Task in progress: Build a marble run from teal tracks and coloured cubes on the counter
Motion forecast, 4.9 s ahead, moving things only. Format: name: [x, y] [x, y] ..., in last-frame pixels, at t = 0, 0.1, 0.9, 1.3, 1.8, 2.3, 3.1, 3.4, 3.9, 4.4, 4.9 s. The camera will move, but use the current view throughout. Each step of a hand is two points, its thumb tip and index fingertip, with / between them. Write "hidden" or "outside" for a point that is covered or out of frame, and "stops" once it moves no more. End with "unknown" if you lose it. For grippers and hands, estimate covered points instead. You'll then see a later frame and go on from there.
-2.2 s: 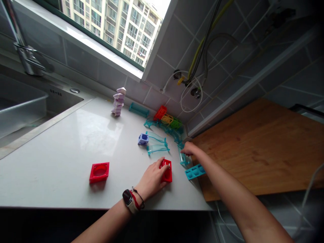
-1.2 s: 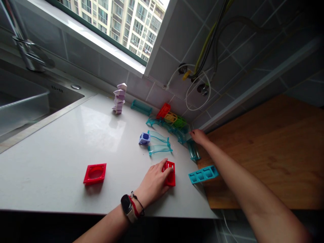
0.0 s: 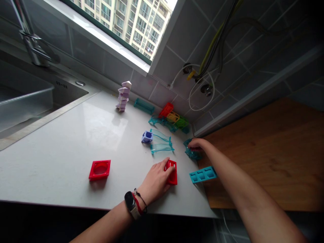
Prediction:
clear teal track: [162, 147] [162, 147] [162, 147] [162, 147] [162, 147] [162, 147] [162, 147] [162, 147] [162, 147] [161, 145] [159, 138]
clear teal track: [161, 137] [161, 137] [161, 137] [161, 137] [161, 137] [161, 137] [161, 137] [161, 137] [158, 135] [158, 135] [160, 131]
curved teal track: [155, 122] [155, 122] [155, 122] [155, 122] [155, 122] [154, 122] [169, 137] [176, 144] [175, 150] stops
curved teal track: [169, 126] [169, 126] [181, 142] [183, 148] stops
right hand: [186, 146]/[188, 146] [186, 142]/[188, 141] [178, 137]/[180, 136] [183, 147]/[185, 147] [183, 142]/[186, 142] [158, 121]/[157, 118] unknown

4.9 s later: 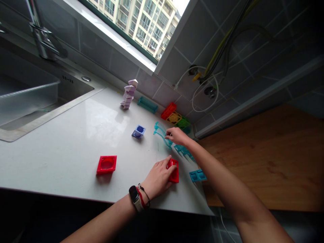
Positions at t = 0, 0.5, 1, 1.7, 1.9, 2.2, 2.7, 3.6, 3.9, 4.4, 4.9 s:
clear teal track: [163, 136] [175, 149] [166, 151] [167, 152] [167, 151] [165, 151] [161, 151] [167, 159] stops
clear teal track: [163, 130] [182, 150] [177, 152] [175, 151] [174, 150] [174, 151] [183, 149] [174, 163] [173, 163] [170, 162] [170, 161]
left hand: [171, 183]/[177, 168] [170, 148]/[168, 143] [171, 153]/[164, 155] [171, 153]/[163, 156] [170, 151]/[161, 149] [168, 148]/[163, 144] [160, 140]/[165, 147] [166, 149]/[171, 154] [166, 149]/[172, 153] [166, 149]/[169, 156] [165, 149]/[168, 155]
right hand: [164, 137]/[167, 137] [179, 152]/[177, 152] [177, 153]/[177, 157] [176, 152]/[175, 156] [178, 151]/[174, 149] [174, 156]/[175, 151] [182, 160]/[182, 151] [181, 160]/[171, 154] [179, 161]/[170, 155] stops

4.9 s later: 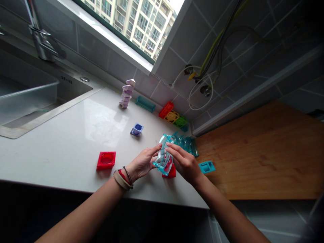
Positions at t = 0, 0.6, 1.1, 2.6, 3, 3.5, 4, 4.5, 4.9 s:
red cube block: [171, 170] [171, 170] [171, 170] [171, 170] [171, 170] [171, 170] [172, 163] [183, 161] [188, 162]
red cube block: [170, 175] [170, 175] [170, 175] [170, 175] [170, 175] [170, 175] [170, 173] [182, 172] [184, 172]
clear teal track: [162, 154] [163, 154] [162, 154] [164, 139] [169, 134] [170, 136] stops
clear teal track: [167, 156] [167, 156] [166, 156] [166, 137] [169, 131] [171, 134] stops
left hand: [162, 145]/[166, 151] [163, 146]/[166, 152] [164, 147]/[165, 152] [163, 149]/[159, 137] [166, 158]/[167, 156] [167, 170]/[167, 166] [162, 169]/[164, 167] [167, 161]/[167, 151] [169, 165]/[169, 156]
right hand: [174, 156]/[164, 149] [174, 155]/[165, 148] [174, 155]/[164, 148] [174, 142]/[171, 135] [167, 134]/[173, 131] [166, 139]/[173, 134] [167, 160]/[173, 156] [177, 163]/[174, 156] [178, 166]/[178, 154]

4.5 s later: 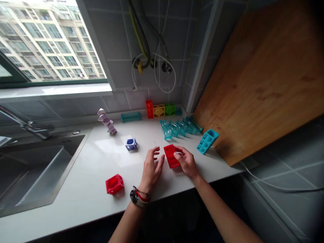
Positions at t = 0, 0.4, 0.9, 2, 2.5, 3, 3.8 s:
red cube block: [170, 152] [173, 150] [180, 155] [185, 152] [178, 157] [176, 158] [175, 155]
left hand: [164, 157]/[161, 148] [168, 159]/[167, 151] [169, 160]/[167, 153] [167, 161]/[162, 149] [171, 166]/[166, 153] [170, 165]/[166, 154] [173, 165]/[170, 153]
right hand: [175, 153]/[173, 147] [175, 156]/[173, 144] [176, 156]/[174, 151] [182, 152]/[179, 148] [177, 156]/[174, 153] [175, 159]/[173, 153] [171, 165]/[171, 150]

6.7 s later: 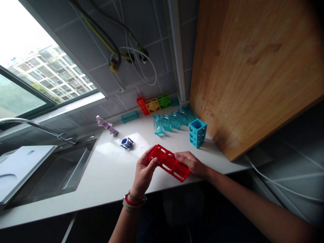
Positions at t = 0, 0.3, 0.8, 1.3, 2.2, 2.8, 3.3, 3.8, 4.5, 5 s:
red cube block: [169, 162] [170, 162] [167, 160] [166, 162] [166, 165] [164, 163] [148, 153] [138, 129] [137, 114] [138, 112]
red cube block: [181, 171] [181, 172] [176, 171] [174, 173] [175, 175] [172, 174] [152, 160] [142, 134] [140, 119] [141, 117]
red cube block with round hole: [157, 155] [158, 154] [158, 151] [157, 153] [156, 156] [155, 155] [144, 147] [134, 122] [134, 109] [135, 107]
left hand: [157, 157]/[155, 146] [158, 155]/[157, 146] [153, 155]/[152, 146] [155, 159]/[150, 147] [157, 163]/[152, 151] [158, 163]/[150, 149] [149, 156]/[146, 143] [141, 130]/[136, 122] [137, 114]/[135, 114] [138, 115]/[137, 116]
right hand: [175, 154]/[172, 166] [175, 153]/[176, 167] [171, 161]/[167, 155] [168, 169]/[165, 153] [168, 167]/[164, 156] [167, 171]/[165, 157] [167, 171]/[164, 153] [169, 169]/[164, 160] [169, 168]/[164, 163] [169, 168]/[165, 164]

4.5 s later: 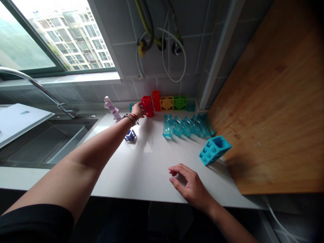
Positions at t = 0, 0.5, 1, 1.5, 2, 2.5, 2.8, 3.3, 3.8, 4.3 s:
left hand: [148, 107]/[146, 106] [149, 109]/[147, 108] [152, 112]/[146, 106] [154, 109]/[148, 100] [156, 111]/[149, 102] [158, 109]/[150, 102] [155, 109]/[148, 102] [151, 110]/[148, 106] [153, 104]/[148, 105] [153, 104]/[148, 104]

